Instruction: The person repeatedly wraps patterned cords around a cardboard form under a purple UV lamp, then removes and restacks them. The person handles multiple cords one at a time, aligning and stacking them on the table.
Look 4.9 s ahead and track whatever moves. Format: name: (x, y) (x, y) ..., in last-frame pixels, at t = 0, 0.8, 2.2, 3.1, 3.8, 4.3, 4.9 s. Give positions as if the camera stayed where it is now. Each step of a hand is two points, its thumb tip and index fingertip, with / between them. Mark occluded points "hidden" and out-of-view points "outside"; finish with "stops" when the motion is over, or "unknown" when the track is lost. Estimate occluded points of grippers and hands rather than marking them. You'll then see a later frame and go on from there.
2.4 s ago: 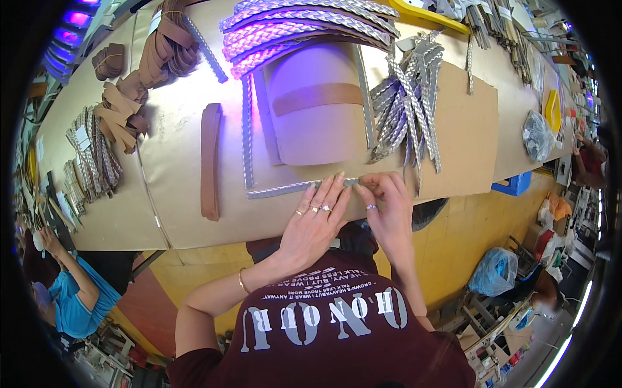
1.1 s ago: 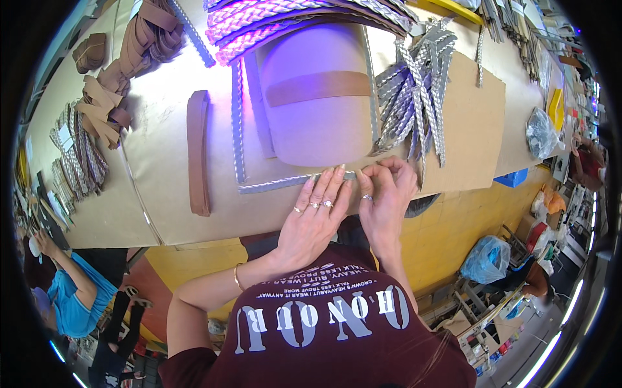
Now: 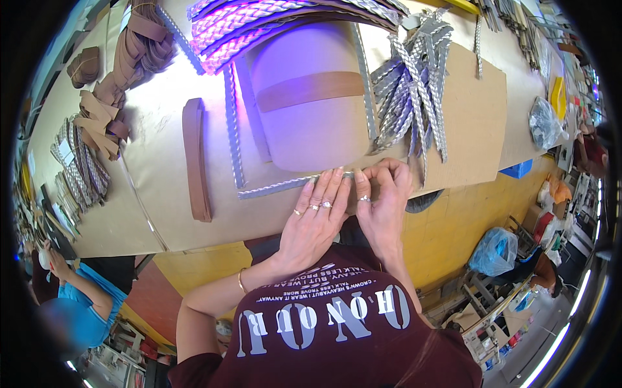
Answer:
silver braided strip: (301, 180) (303, 175) (293, 116) (350, 82) (340, 85) (285, 82) hidden
left hand: (341, 213)/(343, 179) (338, 213)/(338, 175) (286, 146)/(259, 117) (371, 168)/(339, 107) (335, 160)/(312, 111) (169, 134)/(162, 102) (329, 104)/(259, 63)
right hand: (359, 175)/(365, 177) (373, 198)/(357, 170) (331, 117)/(338, 116) (351, 73)/(378, 75) (343, 78)/(366, 88) (296, 79)/(319, 88) (264, 13)/(278, 22)

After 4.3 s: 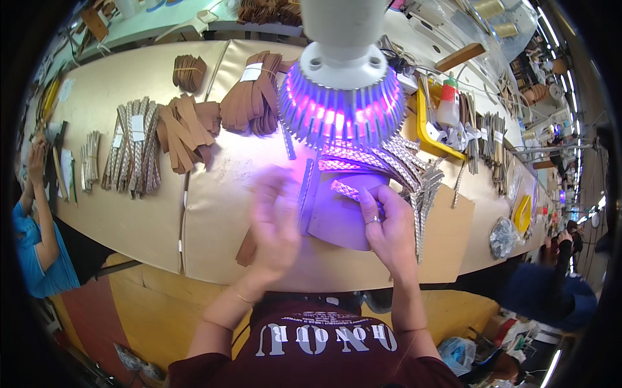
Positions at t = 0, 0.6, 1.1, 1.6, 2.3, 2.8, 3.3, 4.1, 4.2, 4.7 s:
silver braided strip: (353, 193) hidden hidden (396, 168) (368, 164) (370, 167) (369, 166) (368, 169) (370, 169) (363, 165)
left hand: (288, 193)/(285, 169) (360, 212)/(340, 174) (339, 192)/(328, 167) (341, 180)/(356, 177) (348, 197)/(346, 173) (349, 197)/(346, 175) (350, 198)/(348, 175) (351, 199)/(341, 171) (351, 200)/(344, 173) (329, 181)/(332, 168)
right hand: (362, 194)/(368, 202) (360, 149)/(361, 156) (393, 146)/(398, 126) (440, 158)/(488, 148) (374, 166)/(379, 155) (378, 172)/(385, 163) (379, 174)/(386, 162) (386, 175)/(393, 169) (389, 174)/(396, 170) (374, 165)/(381, 169)

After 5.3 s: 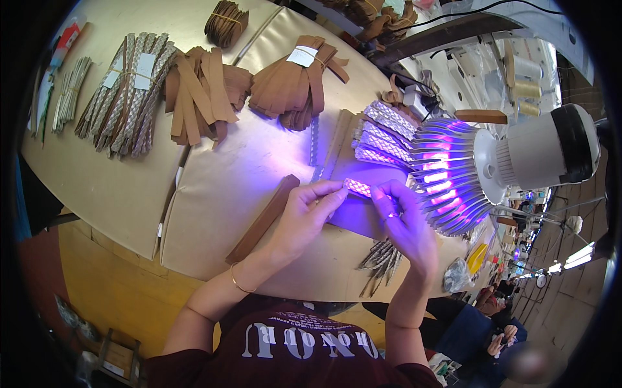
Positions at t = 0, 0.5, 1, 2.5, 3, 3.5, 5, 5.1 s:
silver braided strip: (363, 190) (374, 194) (418, 216) (361, 191) (353, 190) (358, 192) hidden hidden
left hand: (344, 192)/(352, 186) (339, 204)/(346, 183) (340, 211)/(342, 188) (319, 204)/(331, 179) (315, 204)/(325, 178) (319, 209)/(335, 186) (285, 184)/(283, 173) (283, 185)/(285, 176)
right hand: (378, 199)/(389, 198) (359, 203)/(373, 194) (415, 208)/(422, 216) (388, 200)/(377, 202) (378, 195)/(364, 205) (376, 196)/(367, 198) (312, 257)/(320, 253) (304, 250)/(311, 245)

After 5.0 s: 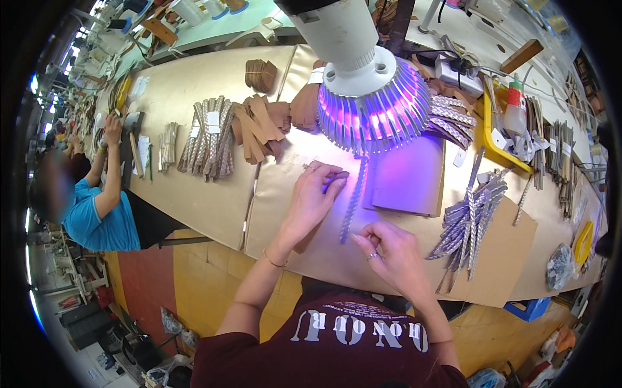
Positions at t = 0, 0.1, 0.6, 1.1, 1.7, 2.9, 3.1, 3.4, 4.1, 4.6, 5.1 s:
brown backing strip: hidden hidden (316, 215) (322, 243) (415, 182) stops
silver braided strip: hidden hidden hidden hidden hidden hidden hidden hidden (492, 236) (493, 241) (500, 251)
silver braided strip: hidden hidden hidden hidden hidden hidden hidden hidden (472, 263) (445, 227) (422, 248)
left hand: (341, 181)/(339, 173) (339, 182)/(340, 174) (320, 208)/(322, 204) (305, 228)/(285, 188) (384, 166)/(372, 143) (372, 210)/(392, 201) (363, 219)/(382, 213) (430, 279)/(454, 254) (478, 248)/(482, 224) (455, 239)/(457, 233) (444, 252)/(455, 219)
right hand: (360, 238)/(368, 235) (355, 234)/(363, 230) (343, 218)/(340, 188) (342, 221)/(339, 201) (443, 197)/(442, 213) (471, 243)/(473, 249) (477, 238)/(478, 244) (479, 226)/(477, 229) (502, 235)/(497, 237) (514, 241)/(508, 243) (525, 252)/(518, 253)

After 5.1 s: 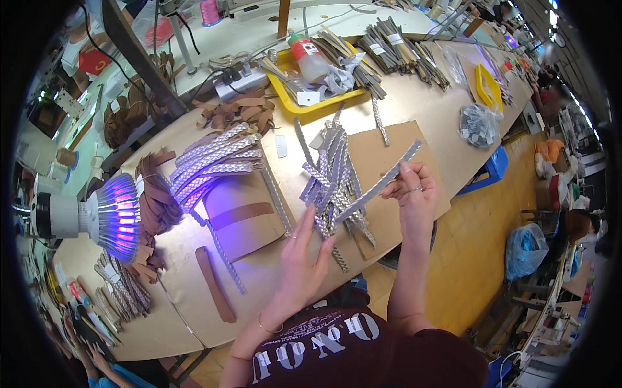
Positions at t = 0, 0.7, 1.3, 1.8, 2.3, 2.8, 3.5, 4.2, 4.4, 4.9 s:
silver braided strip: (379, 186) (274, 195) (256, 235) (243, 227) (231, 219) (248, 203) (239, 207) (235, 211) (243, 207) (248, 211)
left hand: (325, 234)/(307, 203) (230, 239)/(222, 210) (232, 256)/(225, 241) (221, 242)/(218, 228) (220, 239)/(231, 219) (230, 243)/(218, 224) (260, 242)/(236, 222) (261, 243)/(232, 221) (262, 241)/(234, 216) (250, 246)/(232, 223)
right hand: (406, 163)/(400, 170) (315, 161)/(311, 166) (264, 239)/(264, 221) (255, 201)/(251, 195) (239, 169)/(268, 94) (254, 211)/(269, 203) (234, 202)/(251, 205) (231, 207)/(248, 210) (240, 205)/(256, 202) (255, 203)/(277, 196)

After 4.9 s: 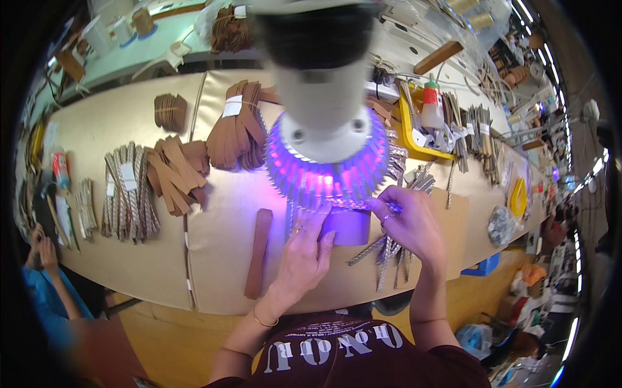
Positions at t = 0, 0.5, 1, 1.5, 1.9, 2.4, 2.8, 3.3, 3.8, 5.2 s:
silver braided strip: (352, 204) (339, 203) (339, 207) (331, 208) (328, 209) (340, 202) (360, 163) (363, 139) (364, 144) (345, 221)
left hand: (332, 235)/(327, 206) (345, 253)/(337, 206) (346, 258)/(329, 204) (347, 268)/(328, 207) (342, 266)/(327, 206) (344, 251)/(336, 201) (350, 233)/(321, 185) (359, 188)/(354, 132) (357, 189)/(349, 136) (349, 232)/(354, 221)
right hand: (369, 202)/(382, 206) (364, 205)/(371, 209) (361, 210)/(359, 218) (349, 209)/(349, 221) (345, 205)/(345, 219) (372, 200)/(366, 202) (397, 171)/(395, 172) (397, 141)/(398, 134) (391, 155)/(404, 142) (366, 228)/(375, 196)

